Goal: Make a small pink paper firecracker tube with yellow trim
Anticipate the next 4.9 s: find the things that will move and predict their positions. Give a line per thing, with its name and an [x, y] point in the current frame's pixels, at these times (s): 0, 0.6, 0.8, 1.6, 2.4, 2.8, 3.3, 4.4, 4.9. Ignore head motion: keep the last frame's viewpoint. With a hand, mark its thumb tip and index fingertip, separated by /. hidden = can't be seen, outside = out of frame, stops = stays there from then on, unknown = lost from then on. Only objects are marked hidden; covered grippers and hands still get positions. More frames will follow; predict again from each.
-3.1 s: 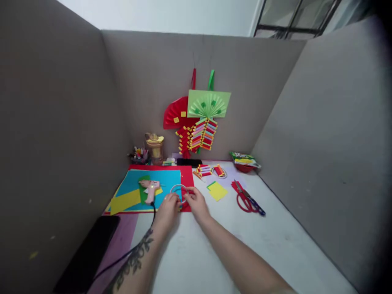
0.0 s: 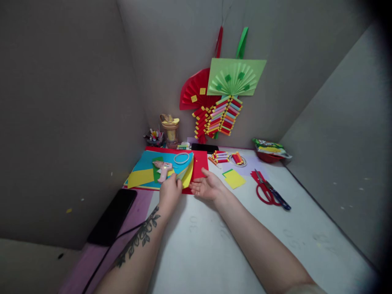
left hand: [177, 179]/[178, 178] [189, 179]/[190, 182] [185, 175]/[185, 179] [185, 177]/[182, 181] stops

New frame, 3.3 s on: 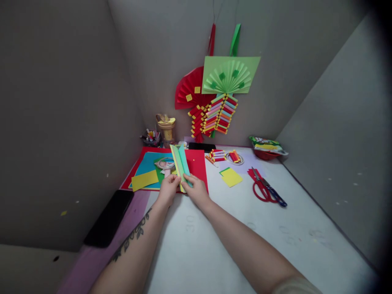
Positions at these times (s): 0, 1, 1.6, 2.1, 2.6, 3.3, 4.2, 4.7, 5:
stack of colored paper with blue top sheet: [164, 171] [164, 171] [164, 170] [163, 170] [160, 170] [148, 168] hidden hidden hidden
pink paper sheet: hidden [184, 163] [184, 164] [187, 163] [185, 165] [214, 143] [247, 239] stops
left hand: [182, 178]/[179, 181] [182, 177]/[179, 181] [182, 178]/[179, 181] [180, 177]/[179, 183] [178, 176]/[179, 180] [178, 163]/[177, 165] unknown
right hand: [182, 182]/[183, 174] [181, 182]/[183, 174] [181, 182]/[183, 174] [182, 181]/[184, 176] [185, 173]/[188, 176] [236, 134]/[234, 136] [301, 235]/[301, 239] stops

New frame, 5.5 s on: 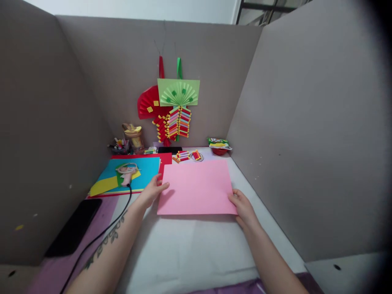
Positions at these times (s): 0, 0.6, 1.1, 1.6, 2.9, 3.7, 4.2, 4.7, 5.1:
pink paper sheet: [197, 188] [198, 232] [189, 226] [174, 208] [183, 183] [181, 189] [178, 193] [181, 189] [181, 189]
left hand: [169, 181]/[163, 173] [167, 201]/[171, 193] [166, 195]/[167, 194] [167, 188]/[168, 190] [160, 180]/[158, 179] [156, 179]/[155, 177] [152, 179]/[153, 181] [155, 178]/[157, 178] [159, 181]/[157, 180]
right hand: [228, 194]/[230, 194] [221, 211]/[221, 194] [212, 197]/[205, 181] [195, 193]/[193, 193] [199, 180]/[206, 171] [200, 180]/[201, 181] [198, 182]/[200, 185] [200, 180]/[201, 182] [200, 180]/[201, 182]

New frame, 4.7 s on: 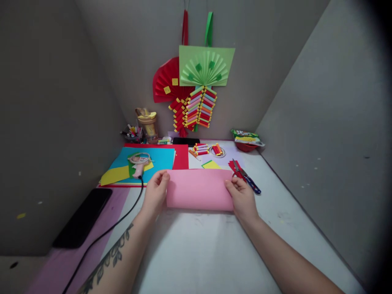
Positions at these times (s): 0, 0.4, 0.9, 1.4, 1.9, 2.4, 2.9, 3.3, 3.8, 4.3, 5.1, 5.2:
left hand: [169, 173]/[171, 172] [174, 177]/[171, 175] [172, 176]/[171, 176] [170, 175]/[167, 179] [169, 174]/[165, 180] [169, 174]/[165, 179] [169, 174]/[166, 178] [169, 174]/[166, 179] [170, 174]/[166, 173] stops

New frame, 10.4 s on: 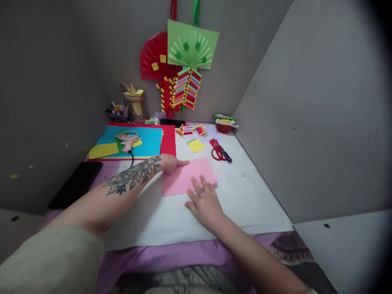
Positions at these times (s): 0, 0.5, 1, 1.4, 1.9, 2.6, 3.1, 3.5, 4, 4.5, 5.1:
right hand: [186, 204]/[186, 192] [219, 192]/[221, 185] [179, 176]/[183, 159] [199, 173]/[197, 161] [199, 172]/[199, 161] [180, 177]/[180, 163] [188, 176]/[188, 163] [188, 176]/[188, 163] [189, 177]/[188, 164] [198, 177]/[198, 164] [176, 186]/[176, 169]

